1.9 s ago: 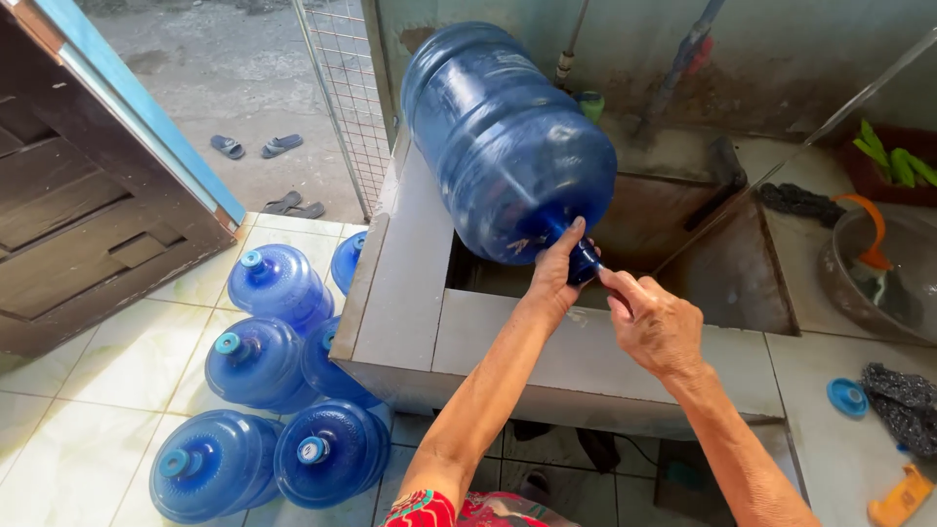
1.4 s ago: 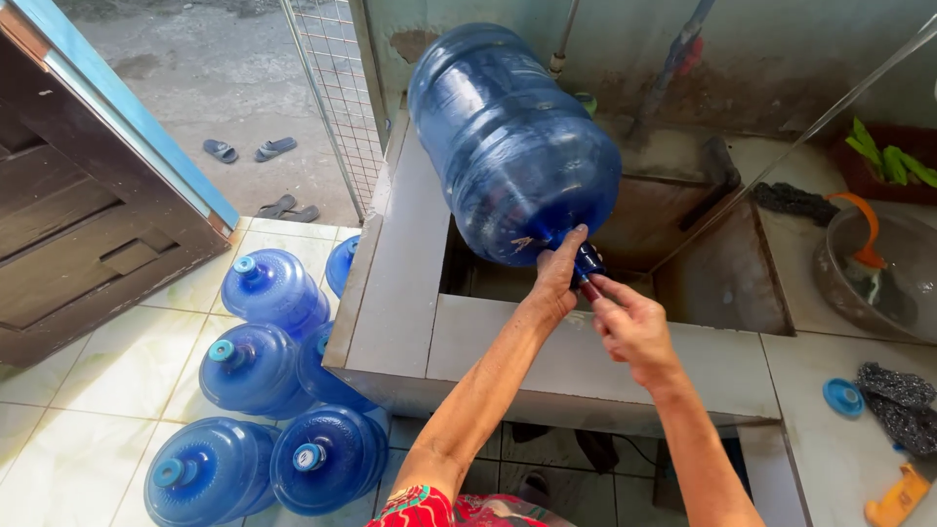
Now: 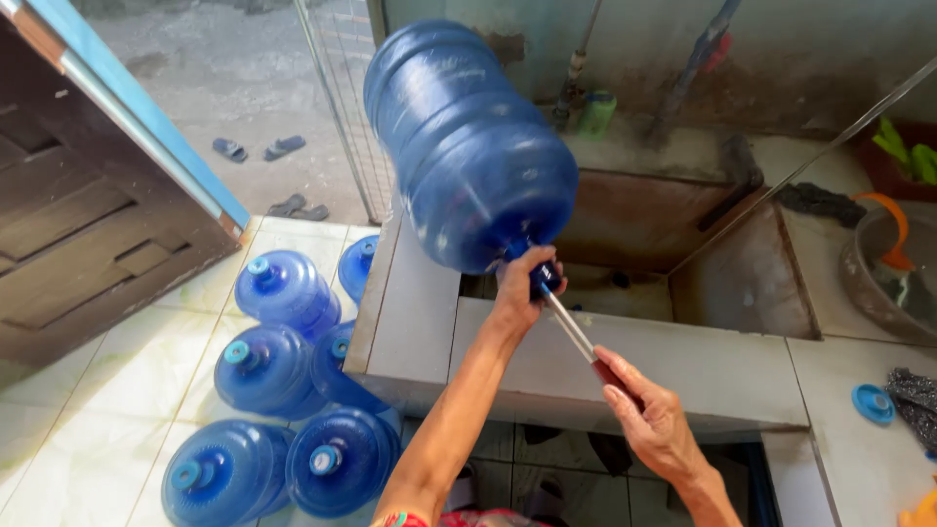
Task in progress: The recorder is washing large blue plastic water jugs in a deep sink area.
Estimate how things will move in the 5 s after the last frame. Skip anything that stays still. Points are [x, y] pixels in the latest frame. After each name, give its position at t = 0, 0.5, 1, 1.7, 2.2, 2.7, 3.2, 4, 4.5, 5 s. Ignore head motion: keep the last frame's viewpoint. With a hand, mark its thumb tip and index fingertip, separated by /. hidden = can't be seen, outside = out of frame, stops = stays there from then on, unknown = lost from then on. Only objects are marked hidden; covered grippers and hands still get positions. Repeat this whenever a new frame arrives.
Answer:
large blue plastic water jug: [471, 149] [480, 140] [495, 144] [487, 148] [497, 153] [481, 142] [489, 139] [470, 136] [477, 146] [484, 137]
long metal bottle brush with red grip and white head: [564, 318] [572, 279] [604, 297] [577, 292] [556, 285] [630, 333] [549, 275] [537, 273] [588, 309] [560, 294]
left hand: [549, 245]/[546, 247] [541, 222]/[543, 228] [554, 218]/[559, 231] [521, 219]/[542, 228] [523, 225]/[548, 236] [524, 217]/[533, 223] [547, 237]/[524, 238] [530, 241]/[523, 248] [524, 233]/[534, 244] [536, 228]/[529, 241]
right hand: [610, 388]/[602, 352] [590, 325]/[586, 291] [679, 379]/[658, 336] [618, 359]/[602, 313] [561, 308]/[561, 283] [784, 484]/[751, 417] [567, 320]/[556, 285] [553, 314]/[544, 280] [689, 431]/[664, 367] [590, 362]/[587, 313]

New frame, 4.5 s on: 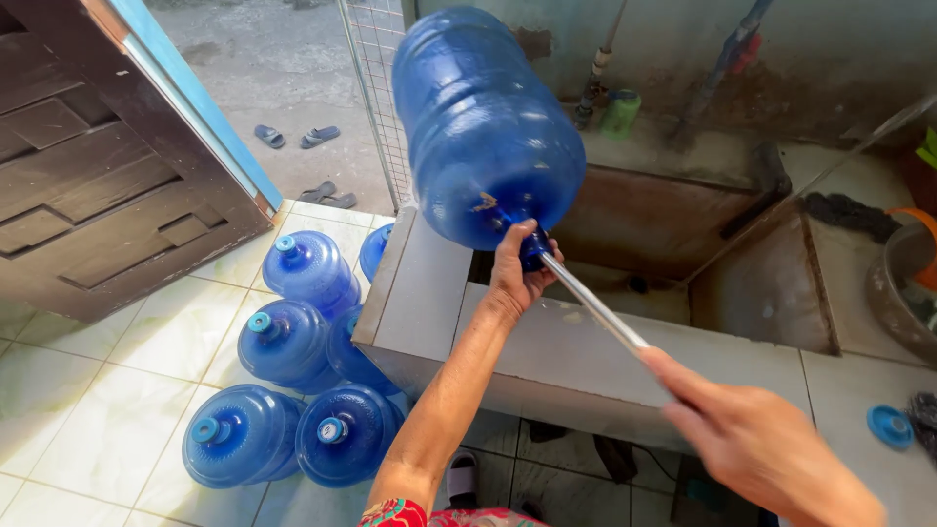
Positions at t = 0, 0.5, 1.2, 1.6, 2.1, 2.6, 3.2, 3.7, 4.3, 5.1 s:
large blue plastic water jug: [488, 132] [496, 125] [512, 128] [502, 128] [470, 121] [481, 142] [512, 132] [491, 136] [480, 135] [485, 142]
long metal bottle brush with red grip and white head: [583, 294] [557, 279] [549, 265] [629, 319] [533, 274] [566, 301] [622, 327] [535, 282] [571, 295] [554, 303]
left hand: [528, 219]/[538, 230] [542, 216]/[536, 230] [530, 213]/[548, 226] [548, 206]/[556, 217] [528, 226]/[513, 229] [534, 239]/[536, 242] [558, 223]/[556, 229] [534, 233]/[520, 236] [519, 220]/[535, 228] [535, 237]/[536, 248]
right hand: [672, 419]/[653, 356] [582, 347]/[583, 300] [556, 296]/[553, 267] [736, 466]/[727, 408] [542, 310]/[542, 284] [597, 368]/[594, 330] [725, 468]/[710, 420] [538, 307]/[536, 291] [623, 384]/[616, 347] [583, 346]/[570, 335]

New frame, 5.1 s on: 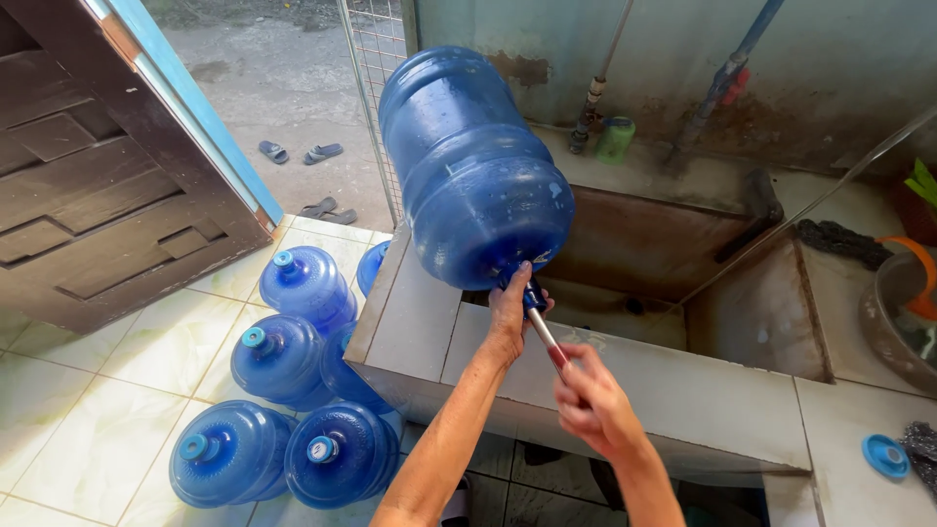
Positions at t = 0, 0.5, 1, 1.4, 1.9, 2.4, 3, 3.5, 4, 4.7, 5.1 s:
large blue plastic water jug: [476, 170] [468, 171] [506, 167] [518, 167] [503, 163] [496, 169] [486, 175] [454, 175] [457, 172] [468, 170] [462, 165]
long metal bottle brush with red grip and white head: [542, 329] [517, 320] [563, 322] [572, 324] [604, 330] [576, 314] [601, 330] [590, 360] [530, 317] [600, 352] [528, 313]
left hand: [524, 263]/[525, 273] [508, 266]/[520, 278] [540, 260]/[536, 273] [562, 264]/[555, 268] [554, 251]/[559, 263] [545, 250]/[556, 258] [534, 251]/[547, 261] [504, 255]/[518, 268] [500, 257]/[514, 265] [538, 260]/[538, 269] [519, 258]/[520, 268]
right hand: [570, 373]/[557, 362] [524, 344]/[524, 330] [564, 346]/[567, 316] [574, 365]/[579, 331] [661, 428]/[658, 386] [579, 336]/[578, 313] [659, 415]/[653, 378] [702, 493]/[687, 439] [537, 343]/[541, 325] [703, 468]/[690, 440] [538, 329]/[547, 328]

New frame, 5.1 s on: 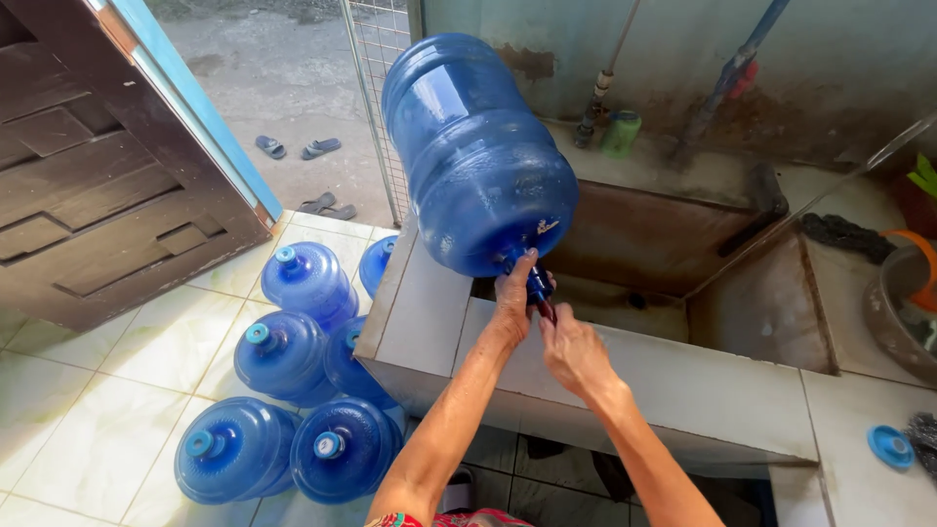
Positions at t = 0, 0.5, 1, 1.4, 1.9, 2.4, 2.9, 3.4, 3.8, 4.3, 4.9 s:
large blue plastic water jug: [479, 158] [452, 145] [501, 144] [524, 169] [644, 205] [638, 249] [551, 261] [562, 230] [555, 241] [546, 239] [556, 240]
long metal bottle brush with red grip and white head: [545, 307] [589, 299] [570, 303] [660, 317] [799, 249] [737, 227] [684, 164] [684, 174] [708, 185] [741, 226] [595, 242]
left hand: [536, 253]/[536, 263] [512, 221]/[528, 230] [558, 240]/[550, 248] [630, 259]/[624, 262] [745, 202]/[764, 215] [650, 216]/[669, 219] [536, 228]/[561, 234] [568, 225]/[555, 205] [579, 232]/[581, 215] [572, 223]/[573, 209] [578, 233]/[578, 219]
right hand: [556, 324]/[564, 323] [664, 390]/[663, 360] [597, 349]/[579, 352] [722, 387]/[728, 355] [828, 272]/[797, 232] [782, 236]/[771, 233] [747, 158]/[740, 166] [754, 161]/[733, 161] [621, 220]/[622, 215] [577, 235]/[583, 234] [597, 244]/[594, 241]

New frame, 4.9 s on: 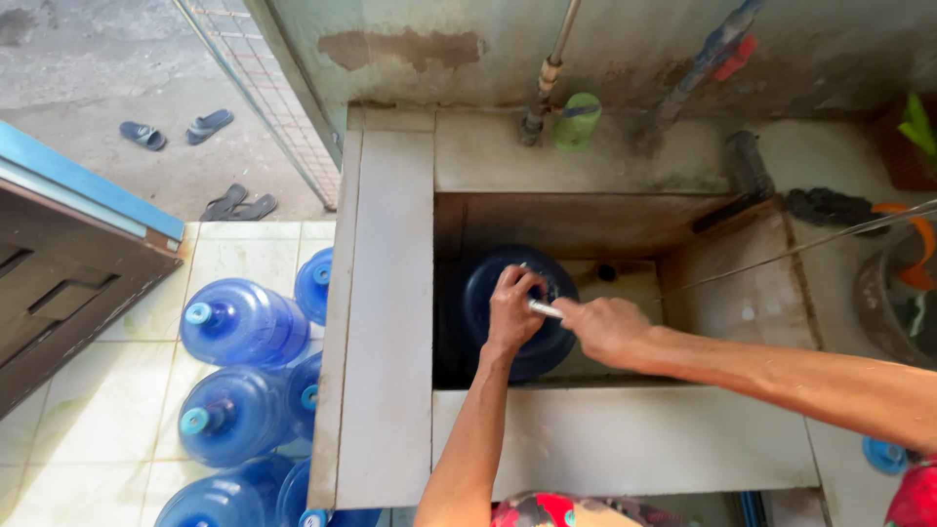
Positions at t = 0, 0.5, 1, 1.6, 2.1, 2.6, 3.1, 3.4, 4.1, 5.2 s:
large blue plastic water jug: [515, 313] [513, 318] [530, 322] [523, 318] [534, 302] [508, 285] [499, 286] [499, 289] [504, 304] [499, 310]
long metal bottle brush with red grip and white head: [564, 315] [807, 393] [574, 305] outside [894, 382] outside outside outside outside outside
clump of steel wool scourers: [924, 436] [924, 436] [924, 436] [924, 436] [924, 436] [924, 436] [924, 436] [924, 436] outside outside
scrub brush with curved orange handle: [924, 239] [924, 239] [924, 239] [924, 239] [924, 239] [924, 239] [924, 239] [924, 239] [924, 239] outside
left hand: [540, 298]/[539, 284] [552, 307]/[544, 287] [573, 305]/[576, 291] [587, 312]/[584, 290] [612, 291]/[603, 257] [583, 292]/[568, 265] [572, 319]/[546, 287] [581, 313]/[548, 286] [598, 324]/[565, 295] outside
right hand: [567, 321]/[561, 310] [537, 315]/[546, 310] [568, 317]/[574, 310] [591, 321]/[583, 311] [606, 290]/[613, 289] [834, 315]/[826, 308] outside outside outside outside

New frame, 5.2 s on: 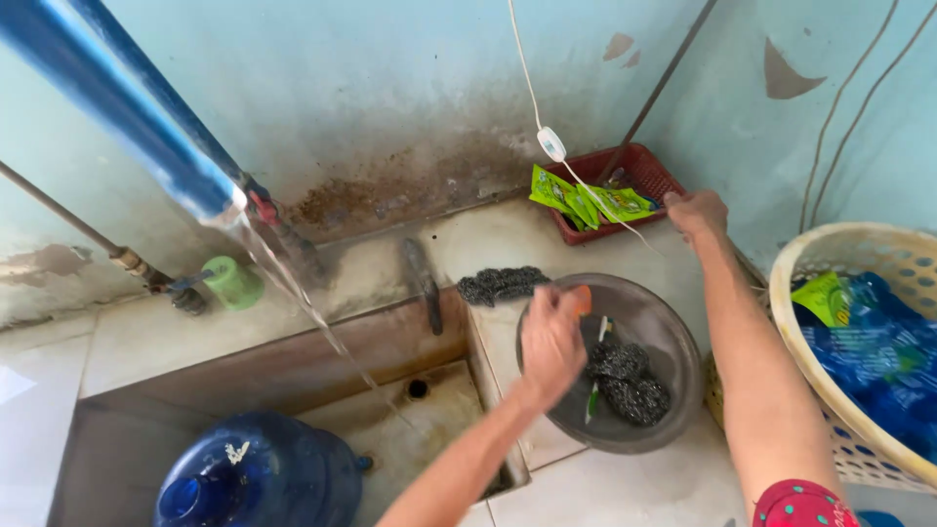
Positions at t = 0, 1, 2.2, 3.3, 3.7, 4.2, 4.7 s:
clump of steel wool scourers: [630, 384] [630, 384] [630, 384] [630, 384] [630, 384] [630, 384] [592, 337]
scrub brush with curved orange handle: [580, 302] [591, 338] [588, 344] [666, 390] [674, 357] stops
lime green detergent packet: [618, 203] [626, 201] [531, 299] [522, 304] [599, 289] [612, 203] [612, 203]
left hand: [571, 329]/[581, 304] [597, 395]/[600, 356] [503, 313]/[497, 299] [500, 330]/[505, 319] [554, 348]/[562, 338] [571, 424]/[537, 362] [575, 439]/[532, 360]
right hand: [665, 192]/[673, 204] [639, 211]/[653, 202] [578, 367]/[595, 341] [626, 336]/[632, 318] [623, 288]/[631, 288] [637, 251]/[645, 236] [598, 355]/[590, 320]

